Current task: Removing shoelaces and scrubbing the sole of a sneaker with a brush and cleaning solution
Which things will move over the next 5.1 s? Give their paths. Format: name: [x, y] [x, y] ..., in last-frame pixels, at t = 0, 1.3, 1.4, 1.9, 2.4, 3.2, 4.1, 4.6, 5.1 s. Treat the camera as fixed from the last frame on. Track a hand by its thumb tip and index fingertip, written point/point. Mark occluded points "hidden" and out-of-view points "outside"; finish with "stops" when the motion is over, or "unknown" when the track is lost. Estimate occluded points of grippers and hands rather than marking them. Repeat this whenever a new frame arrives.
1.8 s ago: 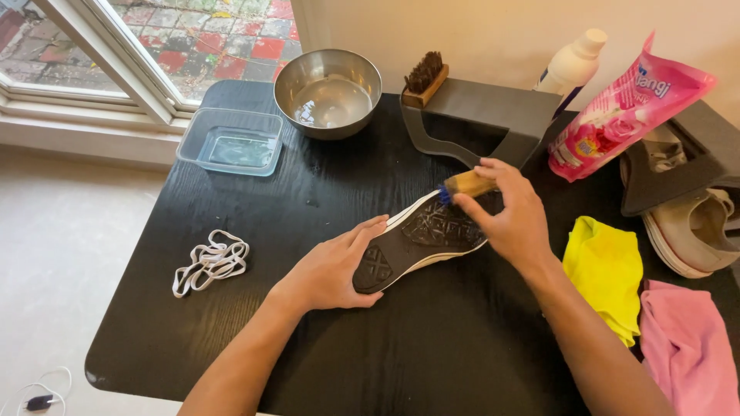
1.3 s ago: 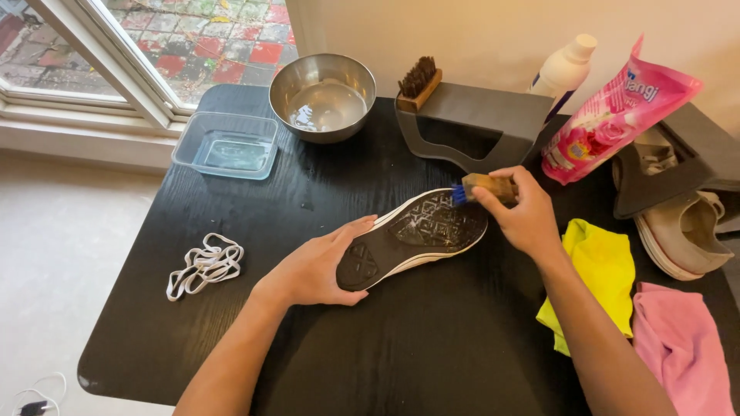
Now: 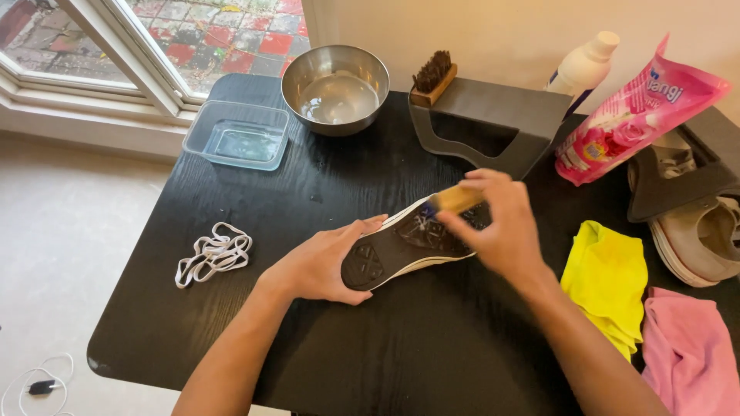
wooden brush with blue bristles: [458, 199] [506, 195] [485, 198] [500, 205] [493, 189] [487, 189] [463, 195] [437, 210] [434, 231]
sneaker with dark soapy sole: [412, 240] [425, 240] [423, 241] [425, 240] [432, 244] [431, 243] [425, 246] [416, 250] [407, 255]
left hand: [370, 297]/[380, 226] [373, 299]/[384, 228] [375, 298]/[385, 226] [377, 299]/[386, 226] [383, 305]/[393, 236] [384, 306]/[394, 234] [383, 306]/[394, 234] [386, 304]/[390, 230] [387, 304]/[387, 231]
right hand: [442, 219]/[464, 191] [491, 197]/[509, 185] [472, 205]/[490, 185] [487, 209]/[497, 193] [473, 196]/[486, 176] [470, 200]/[483, 171] [447, 214]/[458, 178] [425, 232]/[433, 194] [426, 249]/[428, 209]

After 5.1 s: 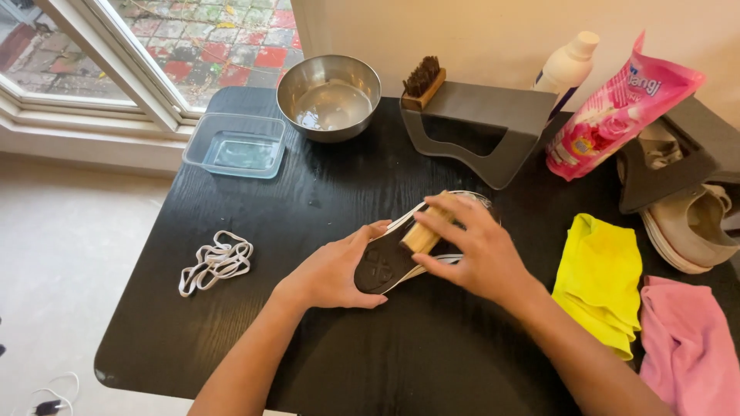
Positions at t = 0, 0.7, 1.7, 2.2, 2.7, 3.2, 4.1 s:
wooden brush with blue bristles: [429, 228] [472, 185] [494, 195] [494, 198] [505, 203] [509, 220] [443, 238]
sneaker with dark soapy sole: [404, 252] [426, 242] [427, 237] [427, 237] [427, 237] [425, 234] [411, 240]
right hand: [423, 246]/[422, 207] [456, 201]/[471, 171] [481, 203]/[496, 184] [482, 207]/[497, 185] [496, 212]/[507, 192] [495, 231]/[510, 208] [428, 257]/[444, 224]

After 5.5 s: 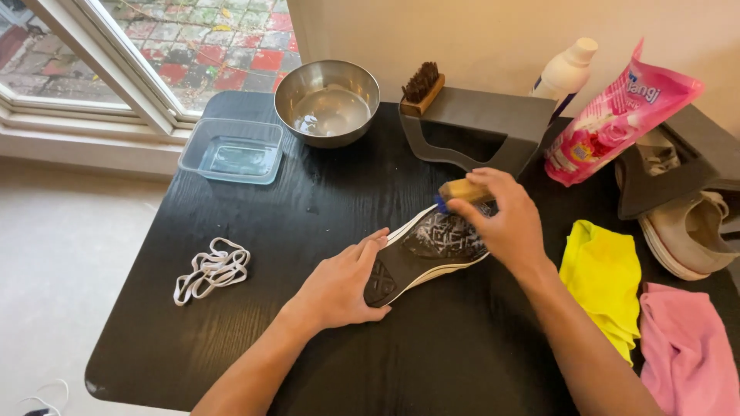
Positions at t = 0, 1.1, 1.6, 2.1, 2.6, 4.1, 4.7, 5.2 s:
wooden brush with blue bristles: [466, 192] [457, 210] [429, 219] [419, 223] [417, 225] [454, 206] [461, 244] [509, 245]
sneaker with dark soapy sole: [427, 250] [419, 248] [405, 255] [407, 260] [406, 259] [419, 252] [419, 248] [424, 248]
right hand: [447, 210]/[464, 183] [446, 225]/[458, 195] [419, 236]/[433, 199] [410, 245]/[422, 205] [406, 247]/[418, 208] [438, 227]/[454, 198] [455, 264]/[466, 227] [491, 267]/[506, 236]

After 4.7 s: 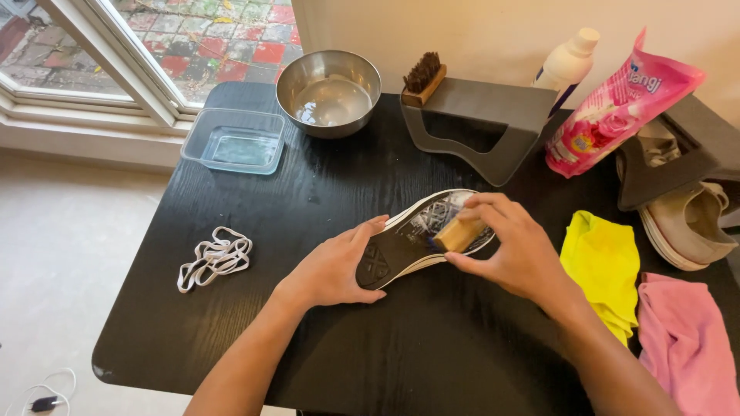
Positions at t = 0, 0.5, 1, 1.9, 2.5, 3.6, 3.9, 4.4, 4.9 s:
wooden brush with blue bristles: [461, 232] [509, 233] [472, 243] [456, 200] [459, 191] [461, 188] [463, 191] [494, 193] [503, 226]
right hand: [456, 252]/[467, 215] [491, 255]/[507, 224] [461, 264]/[478, 230] [442, 214]/[460, 185] [436, 212]/[456, 185] [443, 205]/[459, 179] [449, 202]/[466, 179] [480, 198]/[497, 186] [489, 245]/[503, 209]

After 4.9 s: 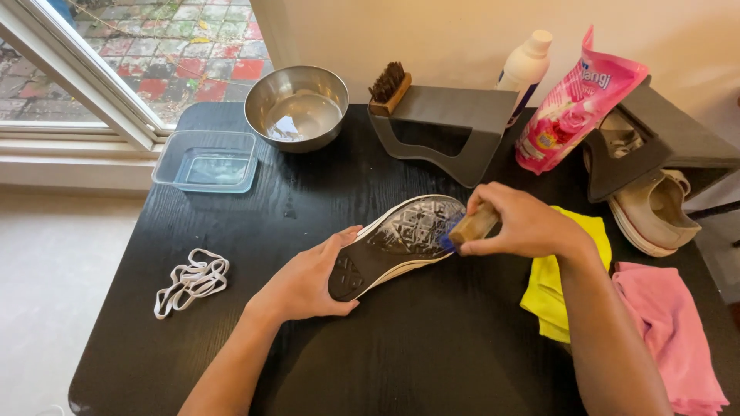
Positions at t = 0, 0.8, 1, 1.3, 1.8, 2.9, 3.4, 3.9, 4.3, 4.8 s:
wooden brush with blue bristles: [473, 226] [447, 244] [458, 207] [441, 185] [398, 216] [414, 210] [421, 221] [428, 220] [426, 247] [438, 249]
right hand: [461, 247]/[473, 210] [436, 275]/[444, 232] [440, 234]/[454, 198] [421, 201]/[438, 174] [391, 232]/[399, 194] [396, 238]/[411, 200] [417, 240]/[420, 204] [436, 237]/[428, 210] [435, 263]/[432, 237] [449, 270]/[442, 238]

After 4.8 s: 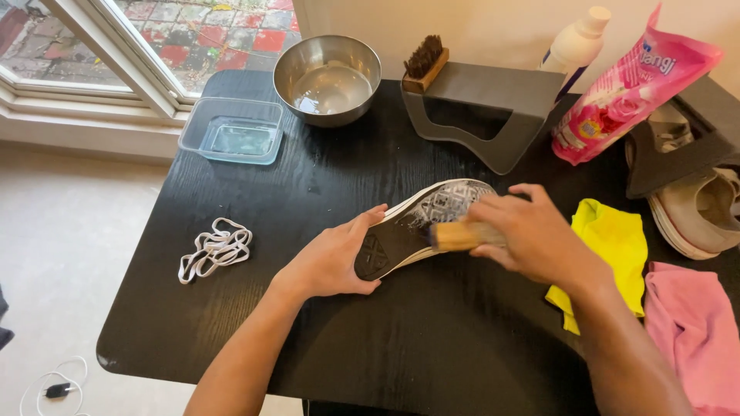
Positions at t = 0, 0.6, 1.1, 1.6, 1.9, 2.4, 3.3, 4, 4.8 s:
wooden brush with blue bristles: [465, 236] [484, 187] [468, 191] [447, 196] [465, 184] [447, 191] [449, 195] [448, 192] [478, 191]
right hand: [475, 258]/[470, 225] [490, 212]/[492, 179] [476, 208]/[472, 178] [460, 210]/[452, 182] [473, 202]/[467, 172] [454, 208]/[449, 182] [463, 209]/[456, 179] [455, 210]/[447, 181] [483, 211]/[481, 179]

